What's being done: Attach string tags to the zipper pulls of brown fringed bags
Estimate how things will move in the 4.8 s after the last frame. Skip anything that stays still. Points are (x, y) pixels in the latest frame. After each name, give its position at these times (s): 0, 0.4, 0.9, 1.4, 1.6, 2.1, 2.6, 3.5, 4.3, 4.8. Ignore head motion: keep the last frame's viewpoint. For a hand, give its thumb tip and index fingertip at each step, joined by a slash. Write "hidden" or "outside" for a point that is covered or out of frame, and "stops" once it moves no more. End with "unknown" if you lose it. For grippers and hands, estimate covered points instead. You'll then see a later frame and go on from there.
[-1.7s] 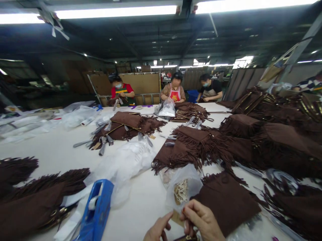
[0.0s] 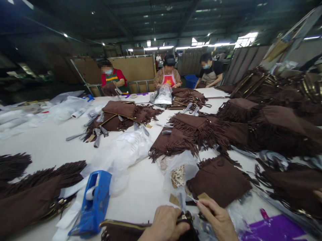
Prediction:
brown fringed bag with gold zipper: (138, 232) (143, 223) (150, 231) (151, 232) (150, 231) (150, 230) (150, 230) (147, 230) stops
kraft paper tag with white string: (204, 199) (200, 204) (195, 211) hidden hidden hidden hidden hidden hidden hidden
left hand: (186, 225)/(182, 224) (195, 222)/(189, 223) (177, 219)/(176, 209) (174, 220)/(176, 220) (174, 220)/(179, 219) (173, 219)/(178, 218) (174, 219)/(179, 217) (174, 219)/(180, 217) (176, 219)/(177, 214) (180, 217)/(180, 216)
right hand: (198, 205)/(196, 207) (197, 210)/(193, 213) (192, 215)/(190, 222) (192, 219)/(189, 225) (189, 219)/(186, 224) (188, 218)/(185, 223) (188, 219)/(186, 224) (181, 213)/(180, 219) (184, 216)/(182, 220) (182, 217)/(179, 223)

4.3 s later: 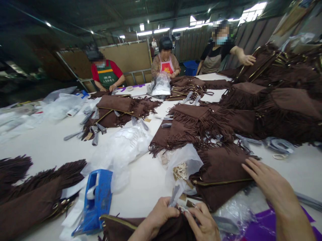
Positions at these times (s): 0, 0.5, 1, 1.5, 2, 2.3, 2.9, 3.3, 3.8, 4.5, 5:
left hand: (179, 216)/(180, 210) (183, 214)/(183, 212) (184, 222)/(182, 219) (186, 217)/(185, 216) (184, 217)/(184, 215) (179, 218)/(180, 211) (179, 220)/(181, 212) (180, 222)/(183, 210) (182, 225)/(182, 214) (183, 230)/(184, 206) (182, 230)/(182, 199)
right hand: (188, 212)/(185, 215) (185, 213)/(183, 218) (187, 214)/(185, 218) (188, 218)/(185, 212) (187, 217)/(183, 217) (189, 215)/(187, 219) (188, 216)/(183, 214) (185, 214)/(179, 215) (185, 212)/(180, 214) (178, 206)/(180, 215) (180, 209)/(176, 212)

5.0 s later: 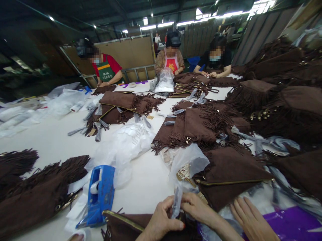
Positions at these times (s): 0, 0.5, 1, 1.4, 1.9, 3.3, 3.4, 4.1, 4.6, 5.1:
brown fringed bag with gold zipper: (150, 228) (149, 228) (148, 221) stops
kraft paper tag with white string: (202, 198) (199, 196) (181, 192) (182, 193) (181, 193) (183, 193) (182, 192) (181, 208) (181, 199) (179, 201)
left hand: (185, 229)/(185, 198) (185, 229)/(185, 202) (176, 205)/(183, 198) (181, 201)/(184, 202) (179, 198)/(180, 201) (180, 200)/(177, 199) (181, 197)/(177, 199) (173, 195)/(177, 194) (178, 216)/(183, 207) (174, 203)/(176, 197)
right hand: (182, 207)/(178, 210) (183, 213)/(181, 213) (185, 188)/(186, 195) (182, 185)/(184, 192) (182, 192)/(182, 195) (190, 200)/(182, 202) (189, 196)/(185, 201) (184, 204)/(184, 205) (184, 202)/(188, 203) (185, 203)/(183, 200)

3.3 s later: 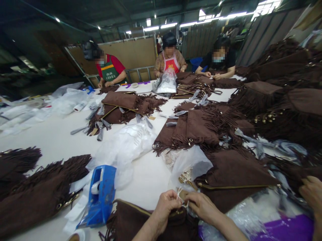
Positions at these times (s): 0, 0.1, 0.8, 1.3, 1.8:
kraft paper tag with white string: (184, 196) (184, 195) (182, 212) (183, 202) (180, 205)
left hand: (182, 203)/(179, 202) (183, 200)/(178, 203) (175, 198)/(178, 198) (179, 220)/(184, 211) (176, 206)/(177, 200)
right hand: (191, 204)/(183, 205) (191, 200)/(187, 204) (186, 208)/(186, 208) stops

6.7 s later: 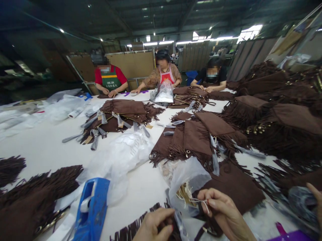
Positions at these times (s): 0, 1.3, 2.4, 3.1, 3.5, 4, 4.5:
brown fringed bag with gold zipper: (148, 229) (148, 229) outside outside outside stops
kraft paper tag with white string: (196, 202) (177, 211) hidden hidden hidden hidden hidden
right hand: (211, 201)/(209, 205) (180, 211)/(179, 216) (182, 229)/(182, 236) (179, 228)/(177, 234) (180, 232)/(179, 238) (183, 236)/(178, 235) (183, 238)/(181, 228)

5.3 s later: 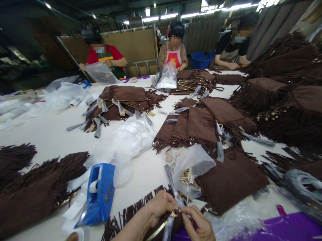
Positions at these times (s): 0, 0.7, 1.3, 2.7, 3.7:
kraft paper tag with white string: hidden hidden hidden (203, 220) (173, 206)
left hand: (180, 210)/(177, 210) (170, 185)/(167, 189) (178, 196)/(174, 199) (177, 198)/(177, 200) (178, 231)/(184, 219)
right hand: (184, 215)/(180, 218) (176, 200)/(175, 206) (177, 198)/(176, 205) (196, 211)/(197, 216) (178, 205)/(174, 210)

